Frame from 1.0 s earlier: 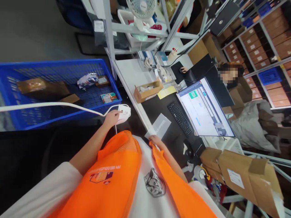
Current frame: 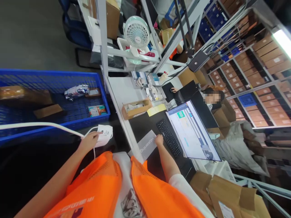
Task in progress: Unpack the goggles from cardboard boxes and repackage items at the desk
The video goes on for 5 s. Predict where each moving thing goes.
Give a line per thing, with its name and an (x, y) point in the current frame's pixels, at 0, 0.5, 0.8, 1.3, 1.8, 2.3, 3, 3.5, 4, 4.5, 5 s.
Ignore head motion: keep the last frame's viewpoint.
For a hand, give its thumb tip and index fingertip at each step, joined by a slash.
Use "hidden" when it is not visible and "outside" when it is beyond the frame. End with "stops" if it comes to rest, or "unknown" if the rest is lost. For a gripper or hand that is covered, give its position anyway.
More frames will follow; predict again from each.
white label backing sheet: (104, 135) (107, 135) (110, 138) (115, 141) (144, 151) (136, 156) (132, 141) (126, 150) (125, 153) (127, 151) (130, 135)
small printed product sticker: (105, 132) (110, 131) (113, 135) (120, 138) hidden hidden hidden hidden hidden (139, 150) (154, 159)
left hand: (98, 136)/(102, 135) (103, 133)/(106, 134) (107, 137)/(110, 137) (115, 139)/(117, 139) (150, 150)/(150, 147) (145, 153)/(147, 149) (131, 145)/(138, 141) (133, 145)/(137, 141) (133, 147)/(139, 140) (128, 144)/(132, 144) (133, 131)/(134, 130)
right hand: (155, 137)/(157, 137) (160, 140)/(161, 141) (160, 138)/(162, 139) (161, 137)/(162, 137) (154, 151)/(154, 148) (147, 154)/(147, 150) (134, 146)/(132, 146) (137, 147)/(135, 145) (138, 147)/(136, 144) (142, 153)/(141, 153) (159, 163)/(157, 163)

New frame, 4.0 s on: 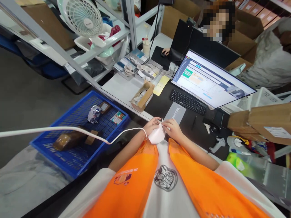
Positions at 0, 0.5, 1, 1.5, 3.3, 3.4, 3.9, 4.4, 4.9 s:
white label backing sheet: (157, 134) (158, 132) (153, 119) (154, 114) stops
small printed product sticker: hidden (165, 127) (183, 126) (179, 124) (167, 123) stops
left hand: (160, 128)/(161, 120) (155, 128)/(157, 126) (152, 116)/(153, 115) (144, 110)/(146, 113) (165, 125)/(164, 127) stops
right hand: (164, 126)/(161, 125) (170, 128)/(168, 128) (189, 127)/(187, 128) (184, 123)/(183, 124) (166, 119)/(168, 120) (166, 119)/(168, 120) (166, 119)/(168, 120) (165, 119)/(168, 119) (166, 118)/(169, 117)

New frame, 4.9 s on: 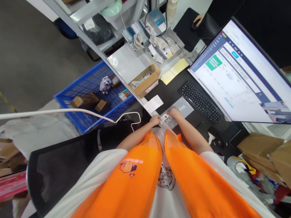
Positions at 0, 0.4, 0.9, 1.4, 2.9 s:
left hand: (163, 118)/(161, 120) (163, 119)/(161, 121) (163, 119)/(160, 120) (162, 120)/(160, 120) (151, 110)/(150, 102)
right hand: (166, 113)/(170, 112) (165, 120)/(166, 113) (165, 120)/(166, 113) (162, 122)/(163, 114) (160, 123)/(159, 118)

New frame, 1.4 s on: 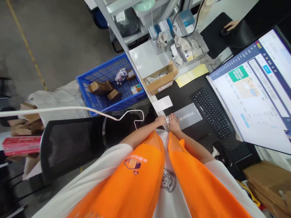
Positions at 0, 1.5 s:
left hand: (168, 121)/(165, 121) (159, 109)/(159, 101)

